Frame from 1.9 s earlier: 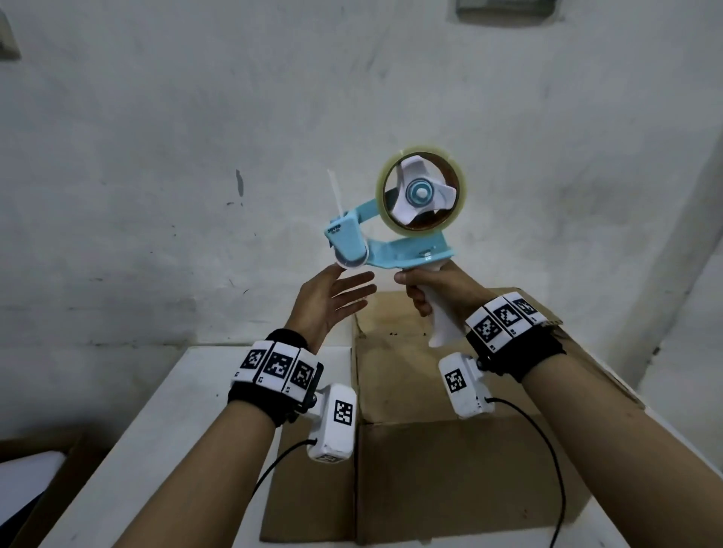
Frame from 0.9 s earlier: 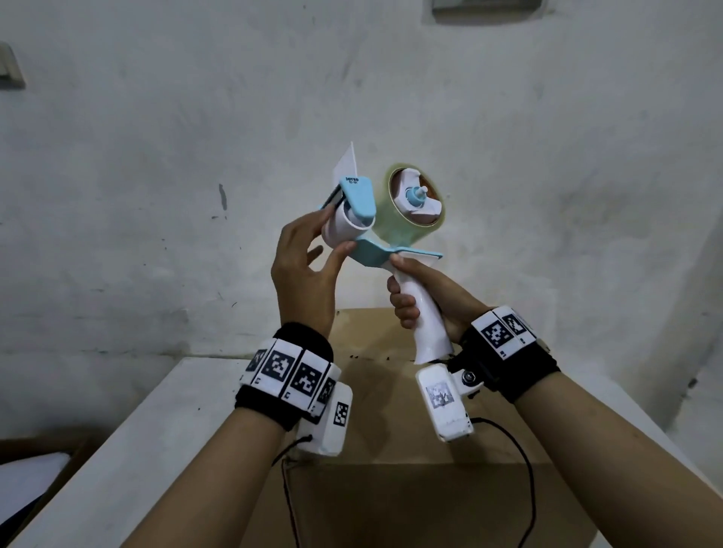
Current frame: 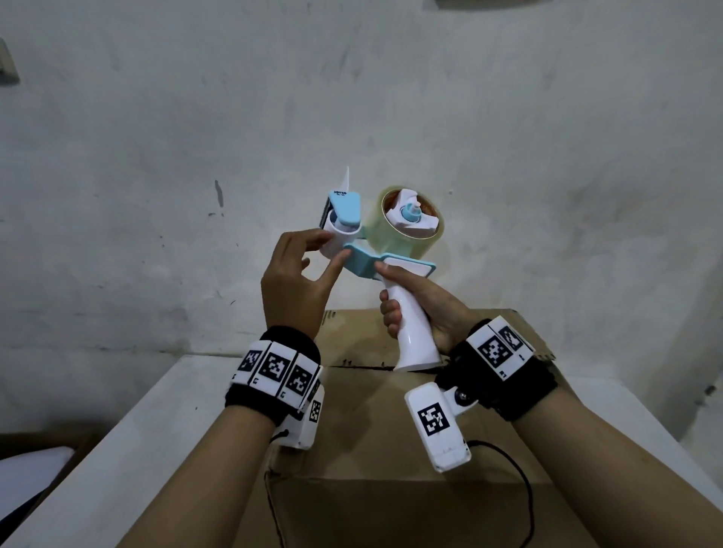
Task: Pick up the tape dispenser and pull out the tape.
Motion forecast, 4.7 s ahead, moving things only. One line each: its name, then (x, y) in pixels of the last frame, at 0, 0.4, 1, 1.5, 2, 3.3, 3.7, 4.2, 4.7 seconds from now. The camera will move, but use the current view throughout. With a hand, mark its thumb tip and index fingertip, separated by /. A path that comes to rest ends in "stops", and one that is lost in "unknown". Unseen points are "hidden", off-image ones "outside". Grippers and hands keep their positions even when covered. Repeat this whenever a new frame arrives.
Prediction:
left hand: (340, 250)/(326, 234) (323, 251)/(319, 245) (346, 261)/(347, 246) (329, 248)/(310, 229) (328, 242)/(307, 230) (332, 248)/(288, 223) (317, 253)/(304, 245) (309, 241)/(299, 232) (317, 251)/(304, 253)
right hand: (371, 265)/(386, 298) (364, 270)/(382, 300) (367, 267)/(374, 287) (372, 266)/(382, 287) (363, 270)/(374, 294) (365, 265)/(381, 292) (357, 274)/(379, 299) stops

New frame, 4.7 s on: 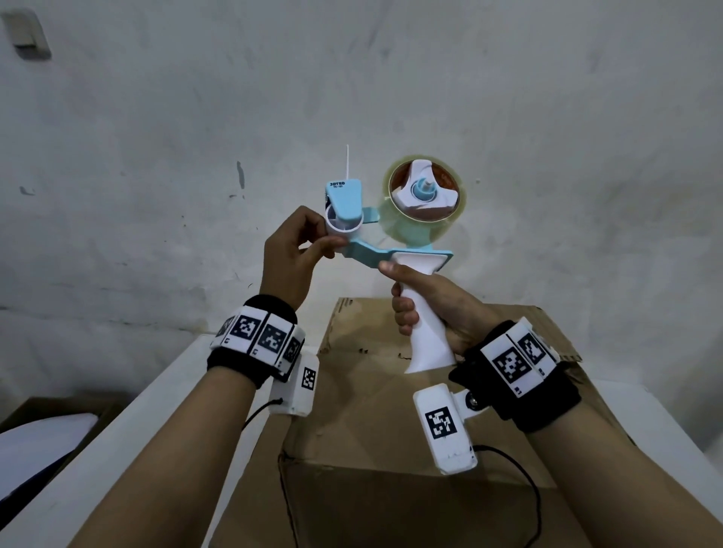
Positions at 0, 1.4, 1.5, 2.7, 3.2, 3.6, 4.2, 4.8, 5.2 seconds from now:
blue and white tape dispenser with clear tape roll: (402, 235) (404, 232) (403, 231) (366, 205) (352, 201) (352, 211) (347, 204) (349, 211) (356, 216)
left hand: (339, 236)/(326, 238) (331, 241)/(322, 222) (336, 242)/(323, 218) (314, 214)/(301, 201) (311, 189)/(289, 183) (313, 203)/(292, 191) (308, 195)/(285, 194) (313, 199)/(290, 198) (310, 209)/(288, 194)
right hand: (377, 263)/(400, 290) (376, 252)/(390, 283) (373, 253)/(386, 283) (330, 227)/(337, 248) (320, 226)/(326, 235) (321, 237)/(330, 250) (321, 235)/(328, 244) (323, 240)/(329, 250) (325, 241)/(330, 252)

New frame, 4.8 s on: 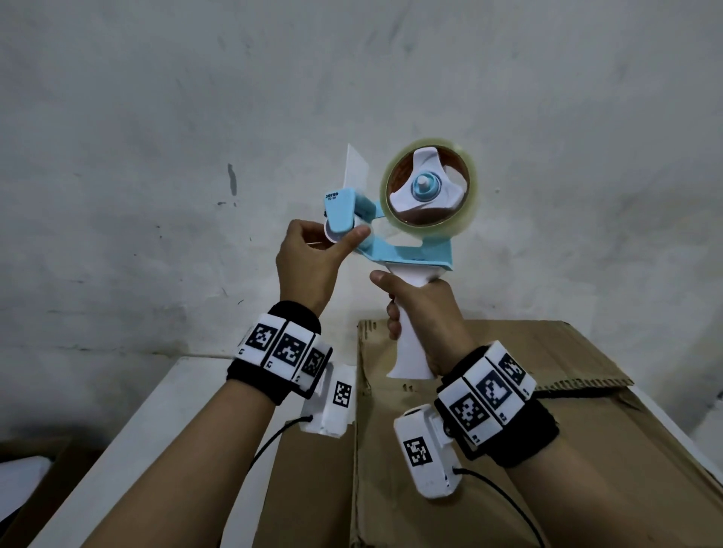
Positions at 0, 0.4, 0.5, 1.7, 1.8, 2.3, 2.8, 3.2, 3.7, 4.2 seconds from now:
blue and white tape dispenser with clear tape roll: (404, 235) (414, 242) (418, 239) (405, 224) (405, 228) (399, 236) (406, 234) (384, 242) (392, 252) (389, 252)
left hand: (360, 221)/(327, 218) (356, 232)/(328, 214) (358, 235)/(333, 216) (325, 228)/(335, 231) (345, 230)/(346, 232) (340, 238)/(339, 246) (348, 234)/(345, 240) (317, 238)/(317, 241) (325, 244)/(323, 248) (340, 261)/(322, 250)
right hand: (375, 270)/(382, 281) (378, 271)/(383, 283) (379, 268)/(386, 279) (373, 258)/(382, 262) (375, 260)/(382, 265) (364, 261)/(370, 275) (369, 265)/(378, 276) (360, 268)/(377, 295) (375, 277)/(392, 301) (369, 276)/(386, 302)

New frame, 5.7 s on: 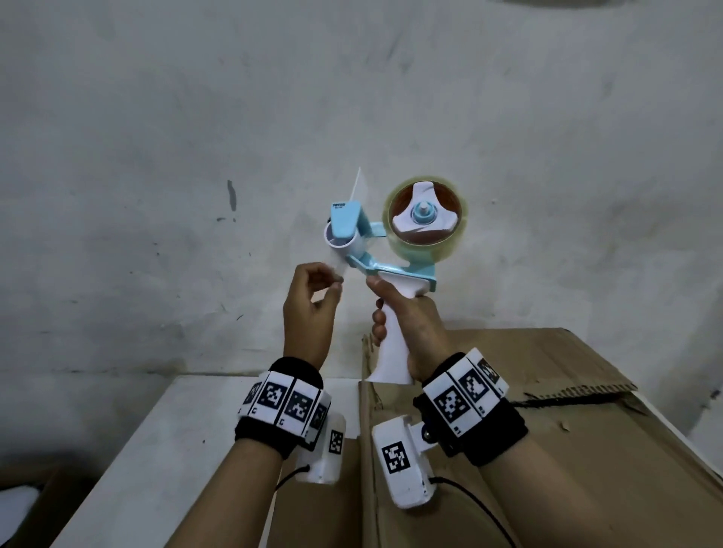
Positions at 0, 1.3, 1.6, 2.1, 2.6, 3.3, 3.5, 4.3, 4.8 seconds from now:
blue and white tape dispenser with clear tape roll: (400, 254) (415, 253) (420, 255) (486, 228) (456, 247) (391, 309) (386, 318) (390, 337) (421, 338)
left hand: (336, 275)/(332, 272) (356, 254)/(353, 260) (346, 249)/(349, 258) (320, 255)/(336, 268) (378, 272)/(381, 280) (355, 358)/(365, 372) (347, 369)/(345, 367) (346, 394)/(319, 365) (354, 382)/(323, 362)
right hand: (369, 280)/(374, 296) (391, 285)/(399, 288) (393, 288)/(401, 296) (443, 260)/(455, 278) (432, 288)/(448, 301) (404, 344)/(418, 343) (404, 352)/(419, 350) (411, 366)/(423, 363) (436, 370)/(443, 373)

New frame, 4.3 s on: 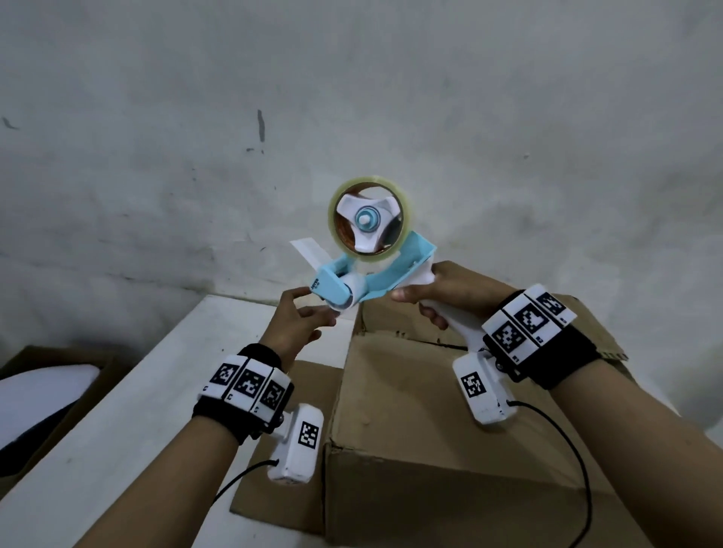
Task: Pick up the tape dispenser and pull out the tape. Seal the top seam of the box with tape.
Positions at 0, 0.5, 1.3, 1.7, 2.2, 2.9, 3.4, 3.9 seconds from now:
blue and white tape dispenser with clear tape roll: (375, 266) (405, 271) (398, 276) (461, 295) (447, 317) (445, 316) (451, 312) (468, 304)
left hand: (334, 315)/(315, 288) (341, 304)/(317, 284) (300, 295)/(278, 271) (342, 315)/(311, 286) (345, 332)/(321, 313) (383, 343)/(384, 315) (402, 362)/(392, 337) (412, 334)/(393, 347)
right hand: (391, 294)/(403, 294) (413, 300)/(423, 307) (410, 319)/(415, 315) (483, 330)/(496, 329) (474, 349)/(485, 346) (466, 345)/(487, 342) (469, 342)/(500, 340) (478, 338)/(510, 335)

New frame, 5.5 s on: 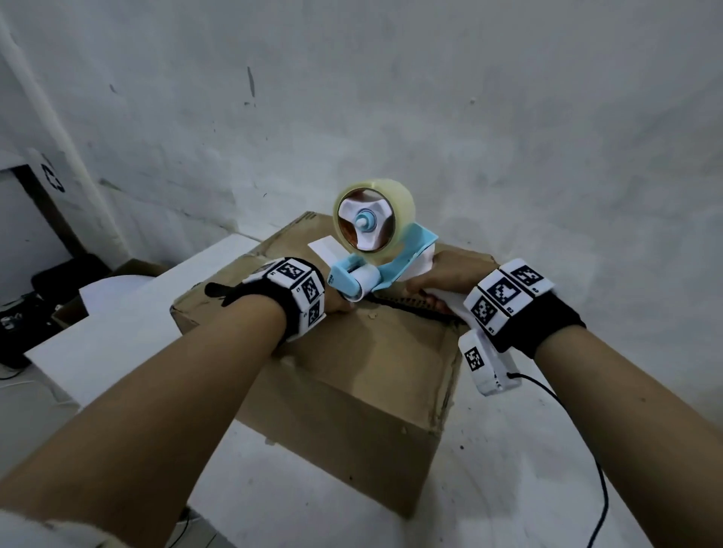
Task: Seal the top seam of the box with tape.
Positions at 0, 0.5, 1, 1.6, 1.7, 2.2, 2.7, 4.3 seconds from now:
blue and white tape dispenser with clear tape roll: (377, 262) (395, 267) (387, 258) (361, 247) (358, 247) (371, 239) (370, 257) (381, 253)
right hand: (405, 293)/(421, 290) (427, 296)/(440, 295) (414, 288)/(422, 283) (387, 275)/(404, 273) (386, 272)/(402, 272) (397, 269)/(408, 262) (397, 287)/(402, 282) (405, 292)/(417, 286)

